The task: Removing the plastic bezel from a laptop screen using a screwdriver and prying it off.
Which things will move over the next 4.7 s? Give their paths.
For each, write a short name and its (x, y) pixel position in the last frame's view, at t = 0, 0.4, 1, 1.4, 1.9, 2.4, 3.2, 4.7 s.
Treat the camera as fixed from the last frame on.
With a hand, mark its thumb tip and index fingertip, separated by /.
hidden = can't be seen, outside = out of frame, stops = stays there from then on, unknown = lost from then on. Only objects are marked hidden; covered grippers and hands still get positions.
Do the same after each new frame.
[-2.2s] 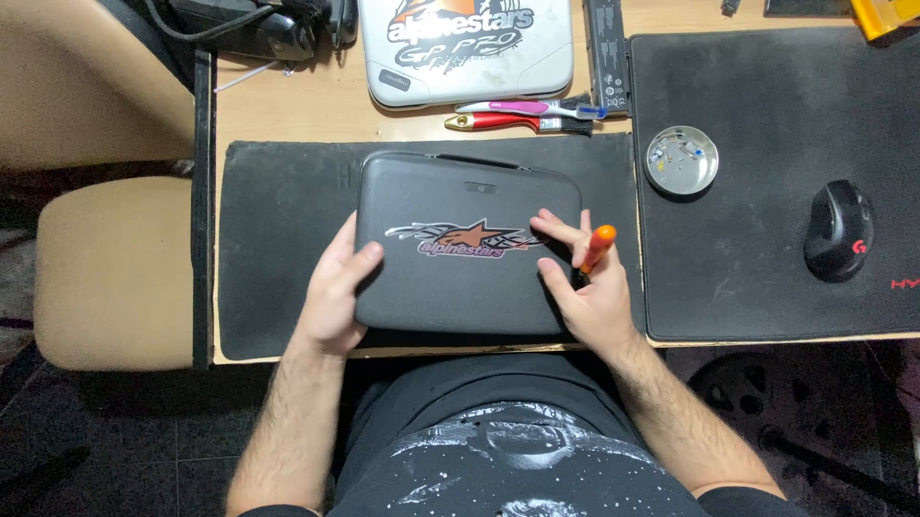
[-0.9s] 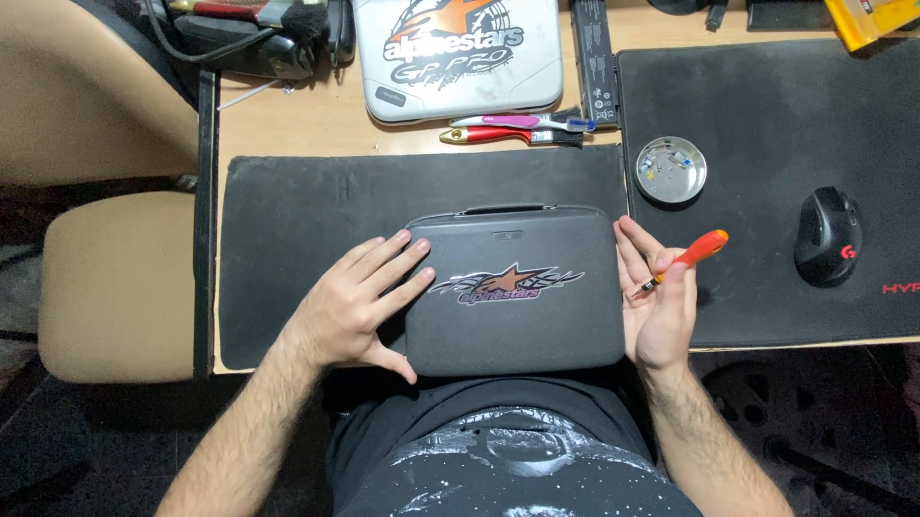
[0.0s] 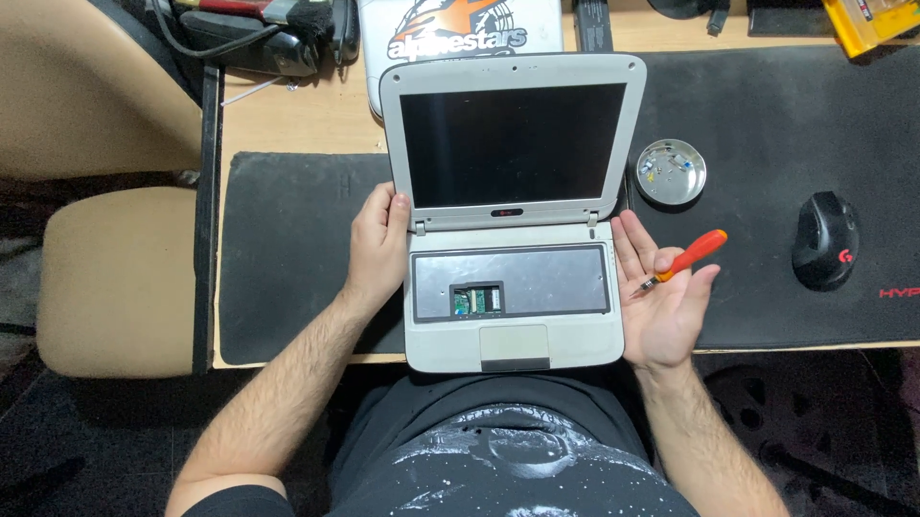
small white and grey laptop: (510, 227) (515, 267) (503, 363) (506, 375) (506, 372) stops
orange-handled screwdriver: (681, 261) (688, 264) (656, 293) (636, 304) (615, 268) (628, 193) (624, 199) (621, 207)
left hand: (396, 194)/(415, 194) (400, 222)/(424, 215) (401, 327)/(407, 299) (409, 341)/(397, 332) (418, 335)/(381, 317) (447, 214)/(435, 210) (451, 222)/(447, 221) (449, 221)/(445, 219)
right hand: (722, 266)/(659, 265) (654, 264)/(659, 267) (607, 313)/(639, 309) (607, 336)/(629, 325) (588, 311)/(619, 289) (600, 203)/(622, 160) (600, 211)/(625, 182) (632, 208)/(621, 186)

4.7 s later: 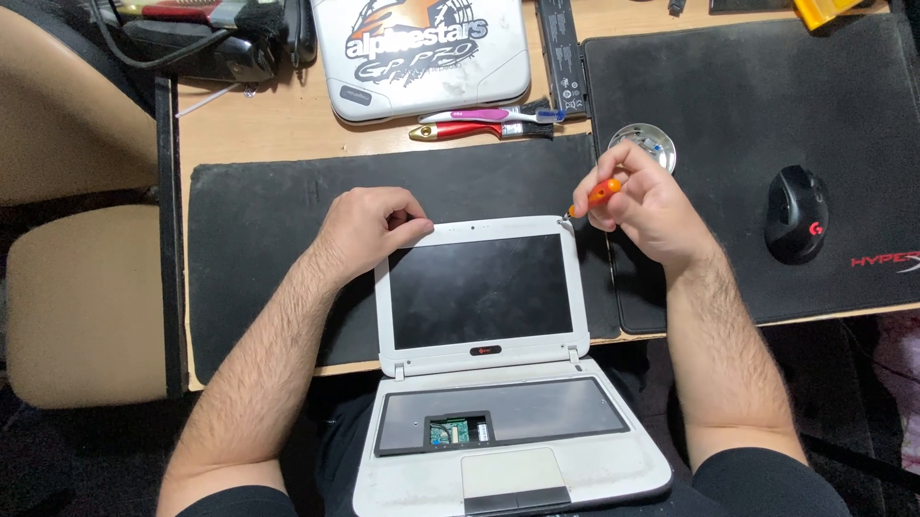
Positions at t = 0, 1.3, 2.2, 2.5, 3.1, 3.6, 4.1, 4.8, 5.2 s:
orange-handled screwdriver: (595, 198) (585, 196) (591, 197) (582, 192) (678, 135) (707, 121) (471, 199) (379, 202) (379, 207)
left hand: (424, 224)/(421, 221) (425, 223)/(422, 221) (423, 222)/(421, 220) (424, 223)/(422, 220) (423, 222)/(421, 219) (373, 248)/(385, 235) (371, 245)/(385, 237) stops
right hand: (606, 199)/(594, 177) (607, 174)/(585, 178) (609, 187)/(583, 165) (572, 220)/(570, 150) (682, 122)/(688, 107) (699, 113)/(686, 123) (454, 217)/(443, 211) (379, 218)/(363, 180) (377, 223)/(363, 185)

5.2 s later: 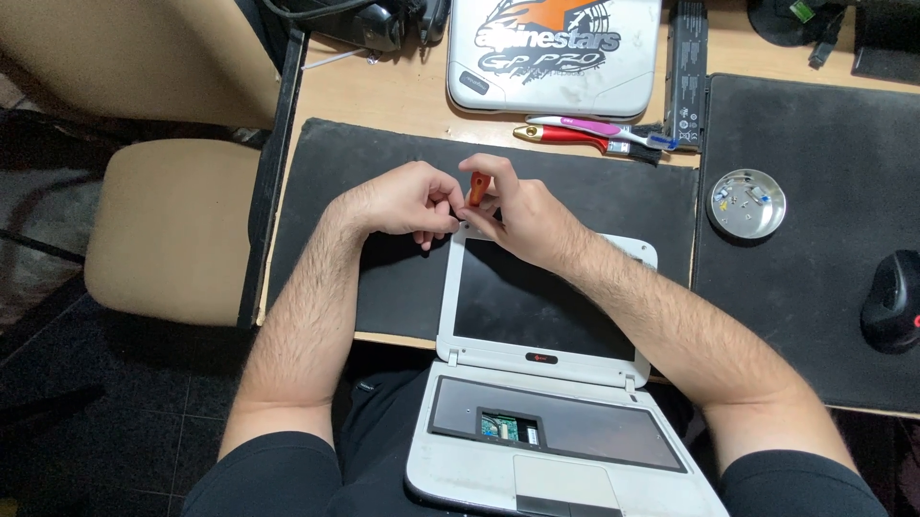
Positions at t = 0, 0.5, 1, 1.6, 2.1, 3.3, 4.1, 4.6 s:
orange-handled screwdriver: (476, 192) (472, 202) (476, 200) (472, 197) (474, 202) (470, 198) (556, 181) (838, 180)
right hand: (468, 207)/(469, 168) (476, 190)/(457, 174) (479, 184)/(470, 164) (477, 179)/(451, 182) (477, 185)/(458, 171) (476, 180)/(451, 184) (574, 160)/(556, 151) (830, 168)/(832, 177)

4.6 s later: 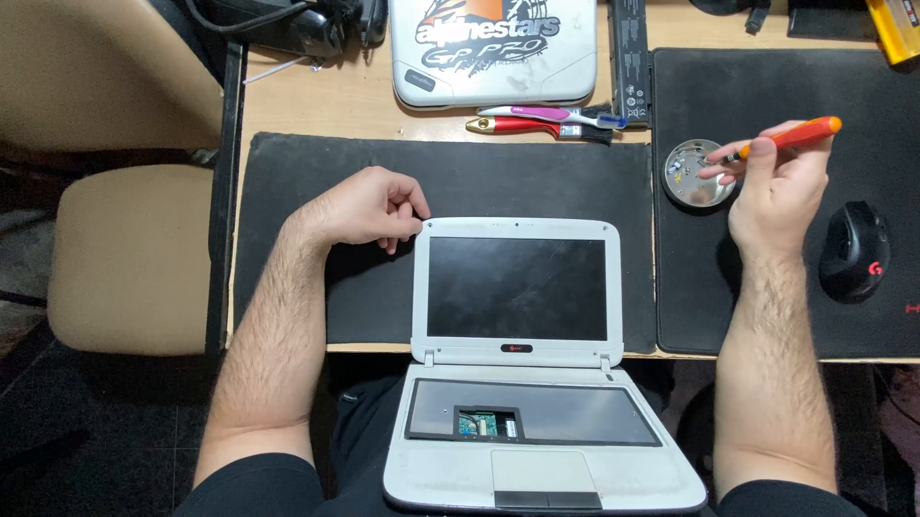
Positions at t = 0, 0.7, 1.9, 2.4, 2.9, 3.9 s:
orange-handled screwdriver: (776, 142) (570, 213) hidden (433, 349) (435, 338) (436, 339)
right hand: (768, 131)/(771, 140) (547, 224)/(540, 229) (432, 356)/(407, 356) (437, 346)/(406, 355) (435, 346)/(420, 342) (437, 345)/(421, 338)

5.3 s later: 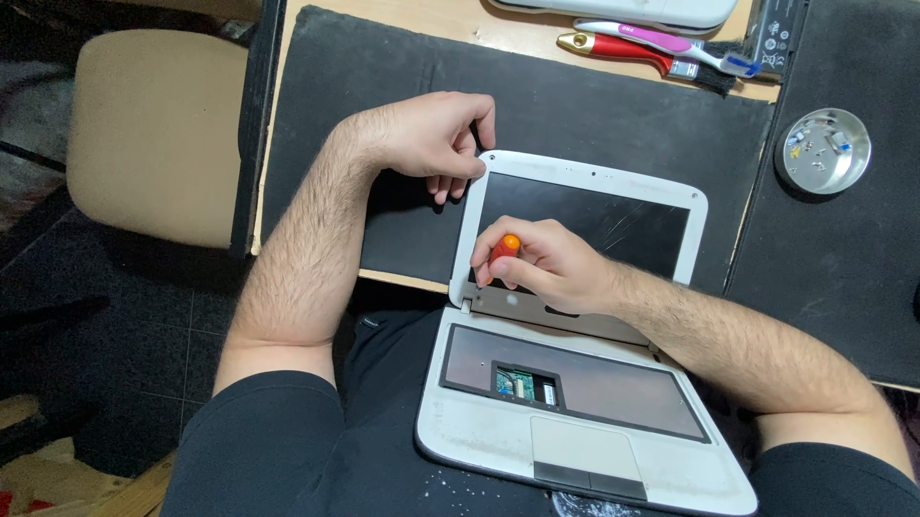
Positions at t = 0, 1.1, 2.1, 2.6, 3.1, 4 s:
orange-handled screwdriver: (500, 258) (487, 300) (507, 252) (861, 127) outside (752, 298)
left hand: (475, 167)/(480, 152) (476, 168)/(480, 152) (476, 168)/(482, 152) (493, 151)/(488, 153) (506, 132)/(503, 134) (507, 150)/(499, 151)
right hand: (489, 261)/(475, 265) (487, 324)/(472, 284) (513, 247)/(487, 233) (828, 131)/(827, 126) outside (731, 295)/(745, 279)

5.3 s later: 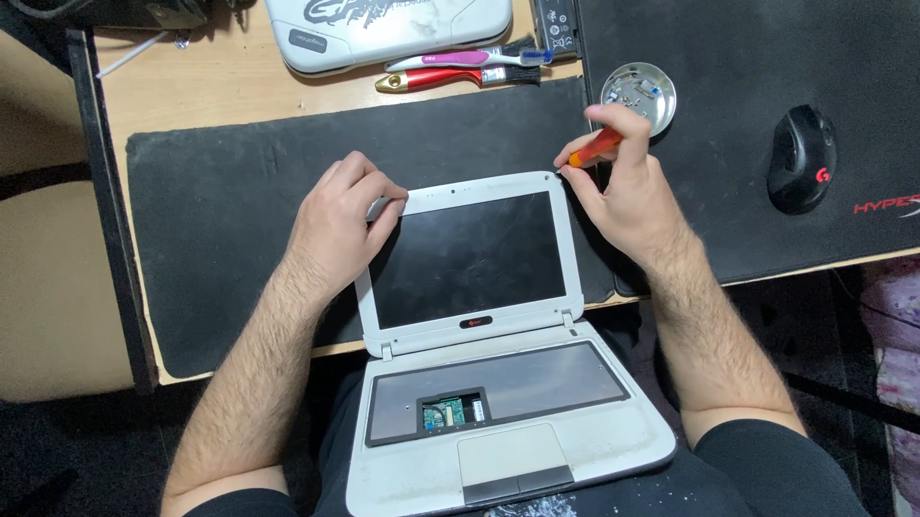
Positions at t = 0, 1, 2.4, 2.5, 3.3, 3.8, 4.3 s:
orange-handled screwdriver: (591, 149) (592, 139) (598, 117) (592, 116) (514, 122) (343, 149) (333, 158)
left hand: (397, 201)/(396, 199) (395, 197)/(396, 196) (392, 196)/(394, 198) (391, 196)/(393, 198) (326, 210)/(338, 206) (321, 224)/(330, 233) (319, 221)/(329, 235)
right hand: (571, 169)/(592, 111) (570, 167)/(593, 113) (563, 154)/(596, 49) (564, 145)/(598, 56) (492, 152)/(492, 100) (338, 176)/(318, 113) (332, 188)/(308, 130)

